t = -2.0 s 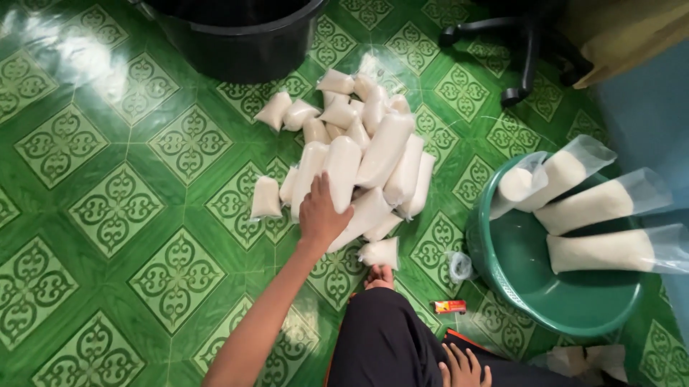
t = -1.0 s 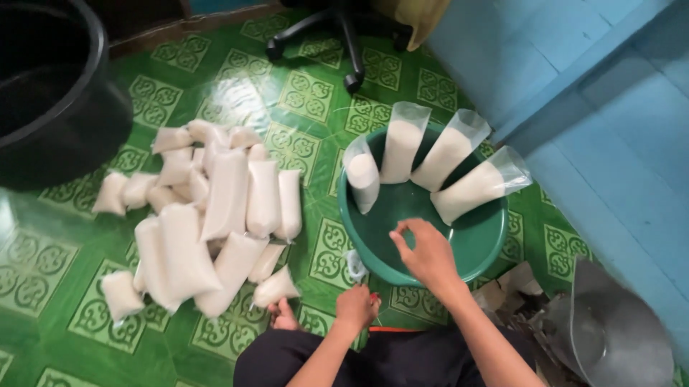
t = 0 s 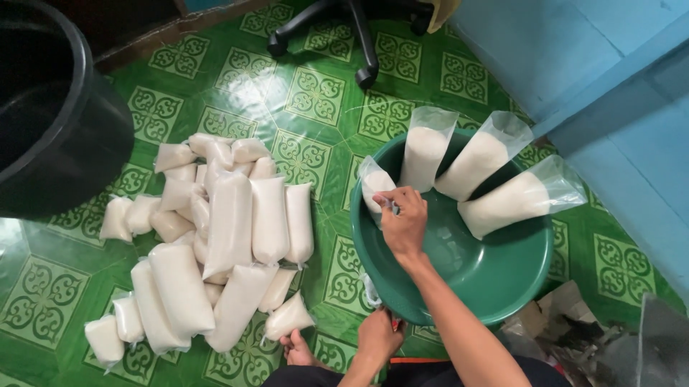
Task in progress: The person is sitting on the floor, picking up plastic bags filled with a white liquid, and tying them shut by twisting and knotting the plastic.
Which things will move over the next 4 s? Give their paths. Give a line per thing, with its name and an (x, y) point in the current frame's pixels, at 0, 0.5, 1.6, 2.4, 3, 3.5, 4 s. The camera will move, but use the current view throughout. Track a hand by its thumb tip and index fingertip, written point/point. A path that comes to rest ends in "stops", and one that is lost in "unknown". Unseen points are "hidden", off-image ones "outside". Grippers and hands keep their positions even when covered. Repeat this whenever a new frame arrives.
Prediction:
clear plastic bag with white filling: (378, 191) (419, 239) outside outside outside outside outside
left hand: (401, 325)/(394, 316) (400, 322)/(390, 310) outside outside outside outside outside
right hand: (380, 203)/(377, 198) (447, 241)/(446, 233) outside outside outside outside outside

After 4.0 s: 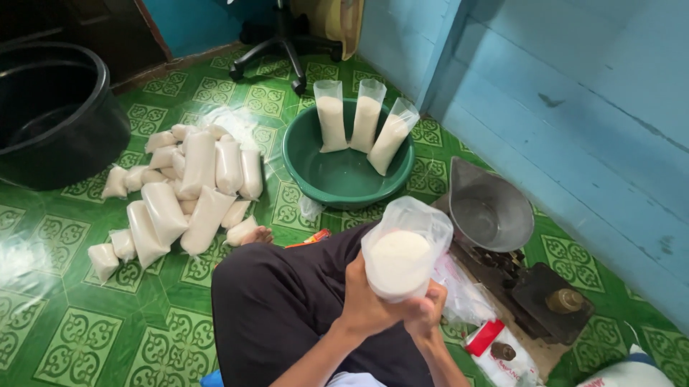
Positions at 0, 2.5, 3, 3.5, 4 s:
clear plastic bag with white filling: (402, 258) (428, 239) (427, 239) (432, 240) (433, 237)
left hand: (430, 308)/(402, 242) (437, 265)/(425, 224) (444, 267)/(430, 228) (444, 268)/(432, 224) (443, 261)/(435, 216)

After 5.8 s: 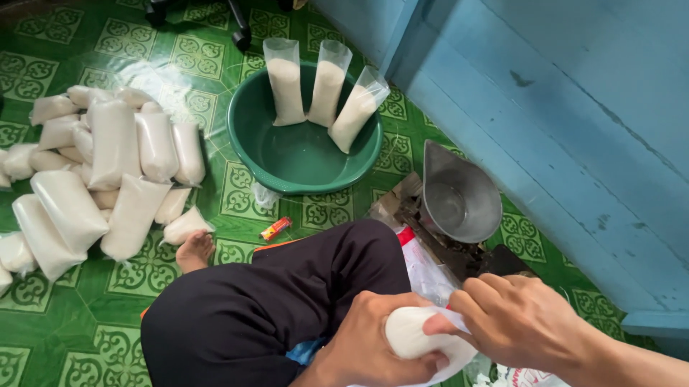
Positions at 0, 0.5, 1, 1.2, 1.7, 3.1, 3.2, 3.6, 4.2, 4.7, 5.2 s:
clear plastic bag with white filling: (422, 335) (428, 339) (384, 284) (377, 282) (374, 280) (435, 279) (431, 275) (422, 265) (418, 265) (402, 288) (434, 318)
left hand: (434, 363)/(436, 326) (440, 371)/(443, 327) (392, 299)/(385, 268) (384, 294)/(375, 269) (378, 292)/(371, 274) (427, 325)/(398, 232) (421, 326)/(414, 221) (439, 300)/(430, 245) (436, 286)/(421, 247) (425, 312)/(410, 282) (442, 349)/(431, 315)
right hand: (441, 316)/(466, 307) (485, 307)/(503, 312) (447, 246)/(445, 205) (390, 252)/(407, 215) (349, 230)/(363, 227) unknown

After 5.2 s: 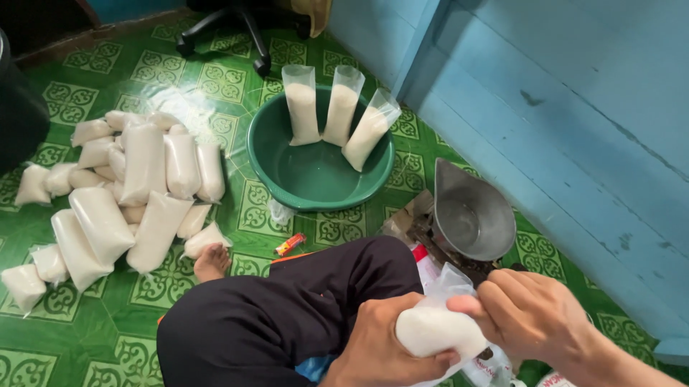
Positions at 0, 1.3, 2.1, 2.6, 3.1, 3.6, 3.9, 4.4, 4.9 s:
clear plastic bag with white filling: (439, 328) (425, 271) (419, 292) (423, 289) (423, 285) (418, 276) (418, 276) (417, 271) (408, 273)
left hand: (448, 359)/(437, 325) (447, 292)/(428, 258) (420, 264)/(410, 259) (392, 249)/(385, 252) (241, 363)/(191, 341) (257, 263)/(249, 245) (413, 269)/(411, 224) (416, 263)/(410, 230) (408, 263)/(398, 251)
right hand: (453, 293)/(490, 309) (449, 272)/(453, 237) (453, 263)/(454, 263) (454, 262)/(458, 260) (457, 260)/(458, 251) (444, 253)/(448, 251) (440, 253)/(442, 253) (439, 250)/(440, 246) (439, 253)/(439, 252)

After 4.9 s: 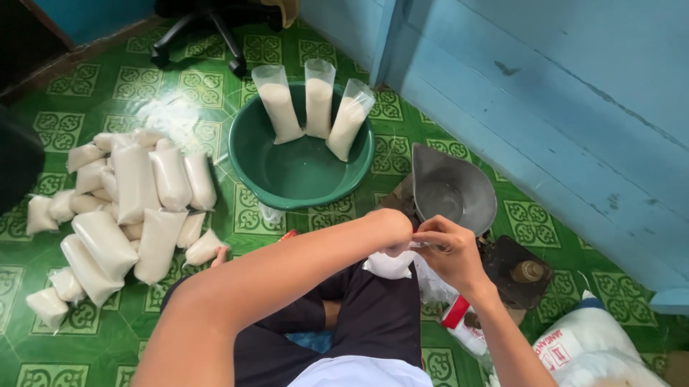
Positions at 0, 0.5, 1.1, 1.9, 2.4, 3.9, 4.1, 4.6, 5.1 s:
left hand: (393, 250)/(383, 239) (386, 238)/(383, 239) (393, 242)/(389, 240) (387, 246)/(384, 244) (388, 243)/(382, 242) (388, 245)/(381, 245) (392, 247)/(383, 244) (385, 246)/(381, 243) (385, 247)/(383, 248)
right hand: (412, 242)/(411, 241) (422, 244)/(423, 232) (410, 253)/(416, 238) (420, 249)/(425, 244) (412, 244)/(418, 248) (419, 246)/(425, 250) (415, 248)/(428, 251) (411, 247)/(422, 249) (415, 254)/(426, 254)

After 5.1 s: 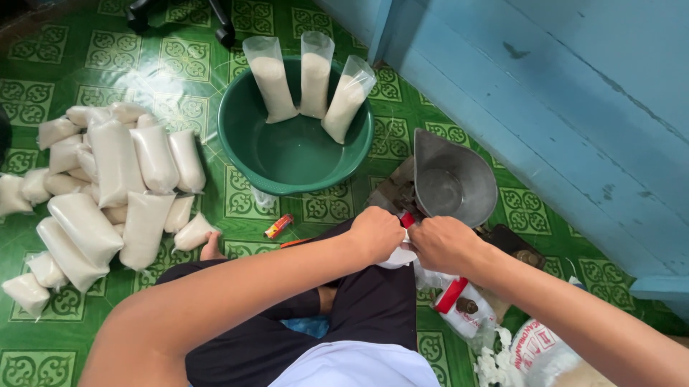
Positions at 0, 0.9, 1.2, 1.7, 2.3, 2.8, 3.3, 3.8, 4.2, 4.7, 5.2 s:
clear plastic bag with white filling: (398, 256) (404, 256) (405, 259) (393, 270) (392, 275) (387, 269) (379, 253) (504, 252) (385, 309) (316, 222) (341, 274)
left hand: (387, 239)/(384, 240) (385, 245)/(380, 253) (384, 249)/(381, 259) (402, 263)/(380, 284) (400, 250)/(388, 282) (388, 257)/(388, 270) (410, 237)/(401, 240) (466, 268)/(436, 279) (355, 239)/(326, 268) (281, 207)/(288, 211) (337, 235)/(327, 244)
right hand: (418, 247)/(430, 248) (432, 254)/(436, 254) (430, 260)/(436, 260) (412, 269)/(436, 266) (409, 261)/(423, 276) (407, 269)/(416, 274) (412, 259)/(426, 262) (355, 278)/(358, 281) (344, 206)/(353, 225) (341, 185)/(343, 191) (371, 242)/(395, 253)

